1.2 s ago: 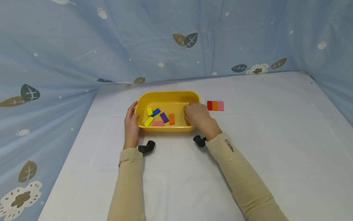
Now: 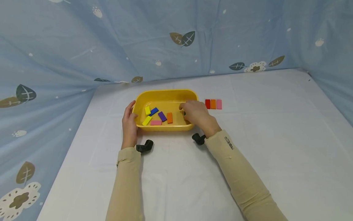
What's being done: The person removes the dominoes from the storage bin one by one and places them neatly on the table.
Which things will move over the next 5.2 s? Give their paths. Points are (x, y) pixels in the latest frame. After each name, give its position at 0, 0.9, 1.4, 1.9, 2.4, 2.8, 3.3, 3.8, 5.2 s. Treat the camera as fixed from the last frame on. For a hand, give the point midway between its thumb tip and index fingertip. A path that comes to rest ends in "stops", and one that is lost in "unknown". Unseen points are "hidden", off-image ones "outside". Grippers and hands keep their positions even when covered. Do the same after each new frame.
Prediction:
green domino: (184, 113) (193, 98) (204, 93) (205, 96) (217, 95) (223, 101) (228, 104) stops
right hand: (181, 113) (186, 100) (197, 94) (199, 97) (212, 93) (221, 94) (228, 97) (230, 98) (225, 104)

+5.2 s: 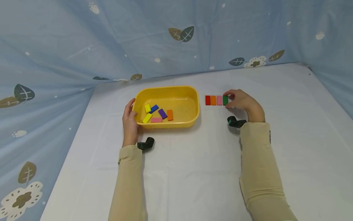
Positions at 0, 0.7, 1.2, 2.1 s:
right hand: (226, 101) (225, 101) (225, 100) (217, 80)

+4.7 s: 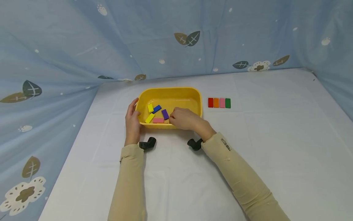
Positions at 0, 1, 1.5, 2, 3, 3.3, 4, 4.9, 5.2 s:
right hand: (170, 123) (168, 123) (163, 123) (164, 124) (166, 123) (166, 125) (167, 123) (167, 118) (168, 117)

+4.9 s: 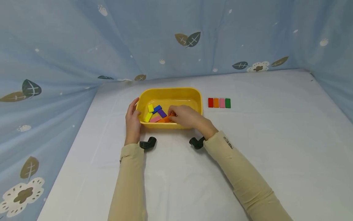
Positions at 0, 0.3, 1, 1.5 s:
orange domino: (170, 117) (171, 119) (173, 113) (174, 100)
left hand: (136, 105) (137, 104) (141, 99) (141, 100)
right hand: (167, 118) (168, 117) (170, 115) (170, 103)

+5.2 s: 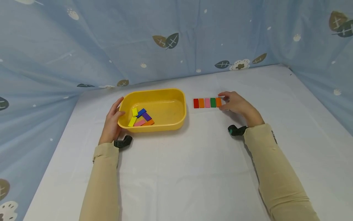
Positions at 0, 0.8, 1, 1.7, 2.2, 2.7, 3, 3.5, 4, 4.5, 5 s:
orange domino: (149, 123) (149, 123) (149, 123) (149, 123) (149, 123) (149, 123) (144, 126) (145, 126) (146, 125) (147, 123) (158, 106)
right hand: (219, 102) (218, 99) (219, 92) (187, 88) (150, 102) (144, 121) (146, 127) (148, 129) (146, 129) (144, 123) (150, 104)

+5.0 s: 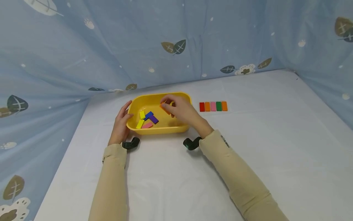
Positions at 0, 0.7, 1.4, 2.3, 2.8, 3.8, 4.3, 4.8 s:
orange domino: (165, 109) (196, 100) (218, 93) (230, 101) (231, 105) (230, 106) stops
right hand: (159, 106) (192, 94) (218, 87) (231, 97) (231, 101) (230, 106) (230, 104) (220, 89)

